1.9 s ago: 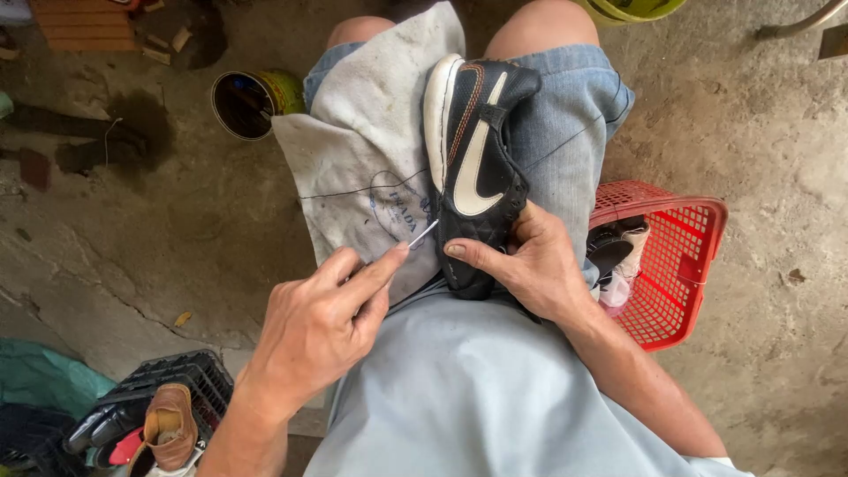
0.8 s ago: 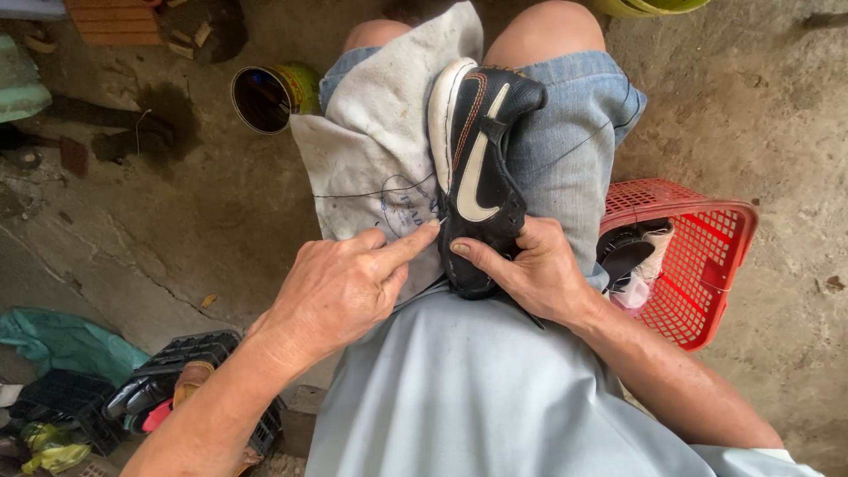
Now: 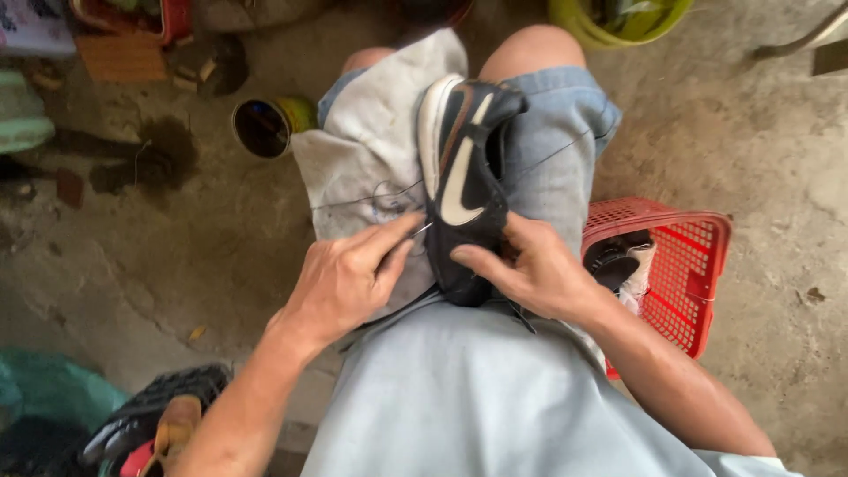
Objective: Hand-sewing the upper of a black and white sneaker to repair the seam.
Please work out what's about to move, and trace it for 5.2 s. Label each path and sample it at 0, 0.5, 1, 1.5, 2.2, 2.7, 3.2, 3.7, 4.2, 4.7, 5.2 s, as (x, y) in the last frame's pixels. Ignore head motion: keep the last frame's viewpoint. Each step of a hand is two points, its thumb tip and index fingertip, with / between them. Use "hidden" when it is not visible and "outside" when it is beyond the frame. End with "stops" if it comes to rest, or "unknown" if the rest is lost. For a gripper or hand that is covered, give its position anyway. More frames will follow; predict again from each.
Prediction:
black and white sneaker: (465, 189) (451, 207) (458, 210) (463, 203) (462, 209) (463, 202) (462, 200) (458, 205) (468, 195) (465, 186) (464, 185)
stitching awl: (409, 236) (399, 244) (400, 241) (406, 233) (404, 240) (414, 227) (410, 223) (400, 226) (389, 230) (391, 222) (352, 250)
left hand: (407, 245)/(427, 216) (397, 259)/(397, 248) (404, 250)/(410, 237) (406, 242)/(410, 230) (408, 248)/(418, 234) (390, 250)/(407, 247) (430, 239)/(395, 233) (406, 288)/(377, 199) (448, 270)/(395, 229) (450, 262)/(384, 221) (412, 261)/(371, 230)
right hand: (462, 249)/(457, 224) (524, 234)/(524, 234) (506, 214)/(497, 194) (491, 218)/(477, 227) (482, 224)/(479, 234) (497, 216)/(493, 220) (496, 213)/(499, 220) (476, 210)/(475, 214) (493, 216)/(495, 220) (504, 229)/(535, 253) (565, 191)/(572, 161)

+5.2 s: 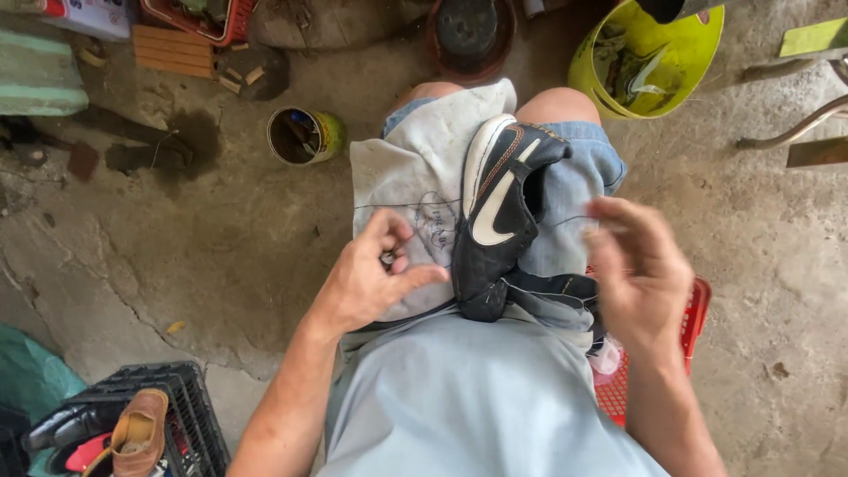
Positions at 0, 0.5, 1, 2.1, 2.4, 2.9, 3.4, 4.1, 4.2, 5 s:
black and white sneaker: (500, 215) (492, 218) (488, 214) (501, 214) (497, 209) (495, 213) (500, 221) (549, 249) stops
stitching awl: (390, 258) (439, 266) (388, 314) (448, 271) (449, 268) (429, 276) (434, 293) (466, 307) (469, 307) (459, 299)
left hand: (444, 276)/(407, 243) (444, 257)/(448, 255) (414, 296)/(381, 330) (477, 280)/(441, 231) (482, 277)/(441, 229) (443, 257)/(443, 233) (433, 260)/(444, 238) (475, 267)/(485, 234) (480, 270)/(487, 235) (471, 261)/(481, 222)
right hand: (589, 232)/(598, 207) (459, 272)/(530, 196) (447, 254)/(527, 180) (524, 257)/(552, 280) (643, 232)/(672, 256) (454, 276)/(537, 192) (473, 274)/(543, 197) (515, 301)/(602, 224) stops

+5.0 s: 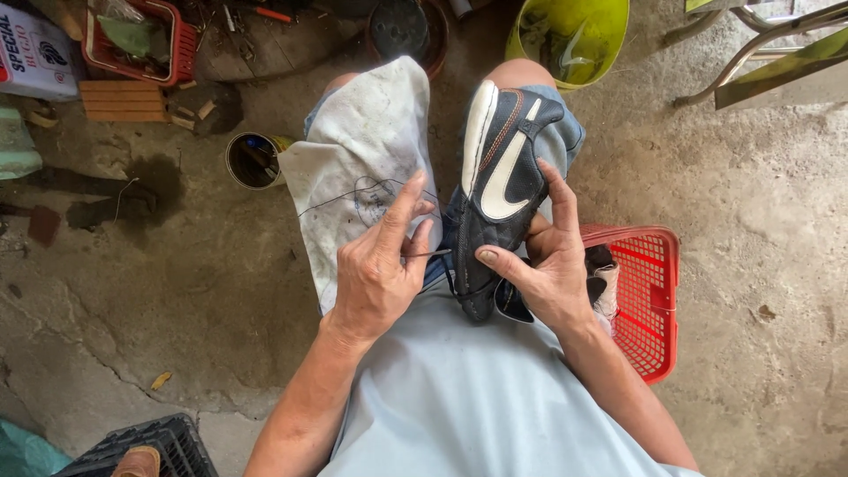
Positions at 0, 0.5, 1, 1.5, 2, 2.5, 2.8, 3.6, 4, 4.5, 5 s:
black and white sneaker: (500, 196) (499, 198) (497, 196) (490, 198) (451, 195) (441, 179) (446, 178) (448, 166) (445, 178) (449, 188) (462, 187)
stitching awl: (419, 256) (429, 258) (420, 260) (421, 242) (88, 350) (408, 240) (409, 236) (424, 252) (416, 258) (346, 266) (351, 264)
black sewing thread: (382, 183) (380, 183) (380, 184) (374, 187) (383, 219) (366, 206) (373, 212) (375, 235) (371, 224) (394, 208) (394, 208)
left hand: (426, 220)/(424, 174) (441, 226)/(444, 213) (441, 235)/(431, 250) (436, 213)/(442, 214) (3, 341)/(55, 359) (450, 250)/(404, 170) (453, 250)/(401, 186) (442, 228)/(414, 255) (443, 245)/(409, 265) (375, 252)/(361, 246) (363, 275)/(354, 241)
right hand: (480, 253)/(543, 163) (481, 255)/(539, 168) (481, 253)/(543, 164) (480, 254)/(533, 165) (446, 237)/(479, 158) (497, 212)/(536, 235) (580, 185)/(610, 212) (599, 127)/(605, 160) (566, 134)/(554, 144) (460, 242)/(478, 218) (443, 250)/(459, 210)

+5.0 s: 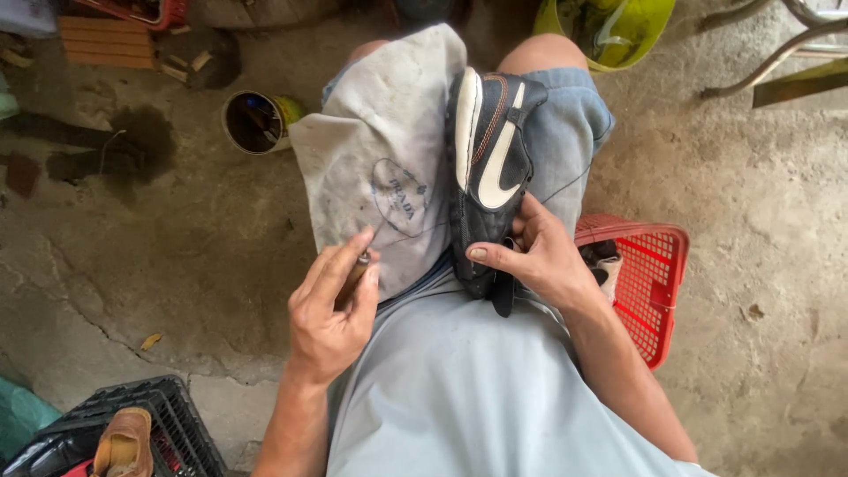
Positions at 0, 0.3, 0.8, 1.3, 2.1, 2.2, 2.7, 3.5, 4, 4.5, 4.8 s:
black and white sneaker: (488, 180) (494, 179) (494, 176) (477, 176) (469, 168) (467, 168) (466, 172) (463, 171) (459, 172) (465, 170) (450, 178)
stitching awl: (363, 258) (426, 245) (434, 247) (420, 234) (426, 228) (427, 228) hidden hidden hidden (407, 214) (379, 225)
black sewing thread: (404, 233) (404, 233) (404, 233) (404, 233) (404, 233) (404, 233) (404, 233) (404, 233) (404, 233) (404, 233) (430, 178)
left hand: (375, 270)/(368, 234) (409, 280)/(424, 257) (403, 277)/(433, 254) (388, 267)/(419, 242) (411, 250)/(443, 215) (413, 249)/(443, 213) (424, 245)/(452, 213) (425, 240)/(450, 214) (429, 233)/(453, 211) (402, 225)/(410, 215) (387, 235)/(367, 227)
right hand: (461, 247)/(480, 204) (469, 245)/(482, 204) (469, 239)/(484, 203) (445, 232)/(466, 207) (451, 224)/(453, 204) (453, 227)/(456, 205) (457, 225)/(459, 205) (459, 224)/(461, 206) (460, 226)/(460, 204) (536, 185)/(533, 160) (645, 159)/(642, 146)

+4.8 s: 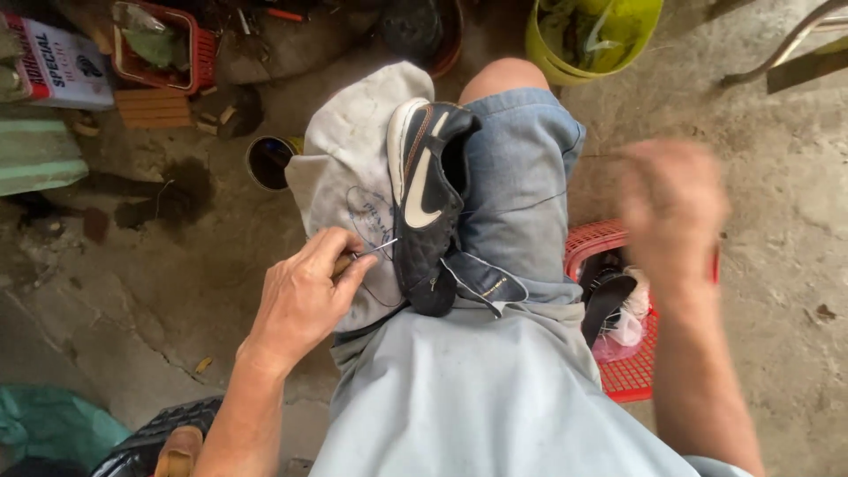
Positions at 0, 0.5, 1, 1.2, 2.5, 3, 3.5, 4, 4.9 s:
black and white sneaker: (428, 204) (431, 209) (433, 206) (438, 205) (446, 200) stops
stitching awl: (364, 253) (374, 255) (378, 252) (376, 250) (397, 238) (383, 238) (363, 255) (342, 274) (394, 274)
black sewing thread: (371, 215) (372, 219) (382, 217) (385, 219) (386, 206) (391, 210) (387, 236) (390, 223) (382, 212)
left hand: (372, 263)/(354, 256) (375, 264)/(373, 258) (364, 259)/(386, 253) (367, 256)/(384, 250) (400, 248)/(395, 251) (408, 247)/(370, 244) (396, 277)/(346, 270) (383, 262)/(375, 268) (415, 247)/(419, 249)
right hand: (625, 166)/(619, 154) (579, 244)/(566, 251) (454, 228)/(446, 217) (462, 229)/(449, 218) (472, 228)/(453, 226) (465, 229)/(446, 220) (458, 241)/(455, 241) (439, 247)/(463, 192) (410, 275)/(401, 203)

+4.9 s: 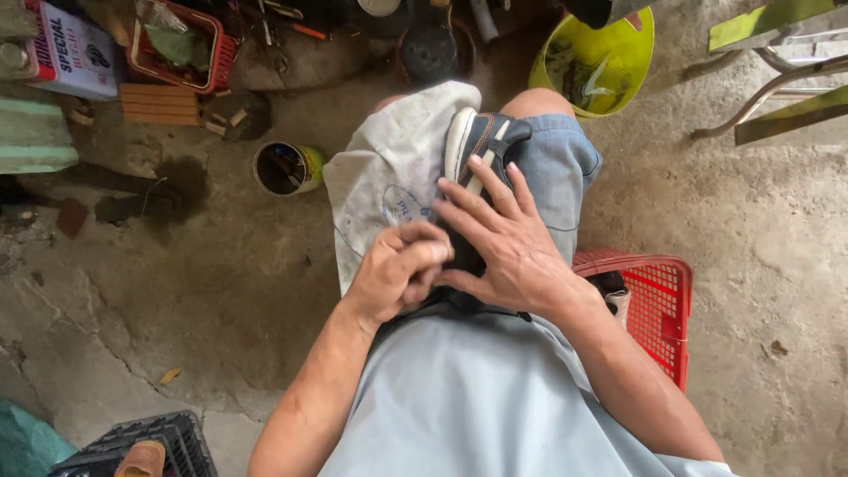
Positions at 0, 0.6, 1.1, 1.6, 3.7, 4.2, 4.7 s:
black and white sneaker: (474, 207) (463, 213) (471, 209) (468, 201) (507, 211) (463, 219) (436, 224)
stitching awl: (421, 272) (296, 316) (423, 264) (426, 252) hidden hidden hidden
black sewing thread: (408, 215) (379, 274) (411, 235) (411, 229) hidden hidden hidden
left hand: (444, 247)/(447, 249) (330, 288)/(321, 322) (454, 270)/(419, 226) (453, 258)/(408, 216) unknown
right hand: (435, 274)/(435, 204) (443, 263)/(466, 200) (566, 242)/(560, 264) (728, 148)/(720, 164) (527, 277)/(546, 208) (577, 250)/(558, 270) (589, 205)/(583, 211)

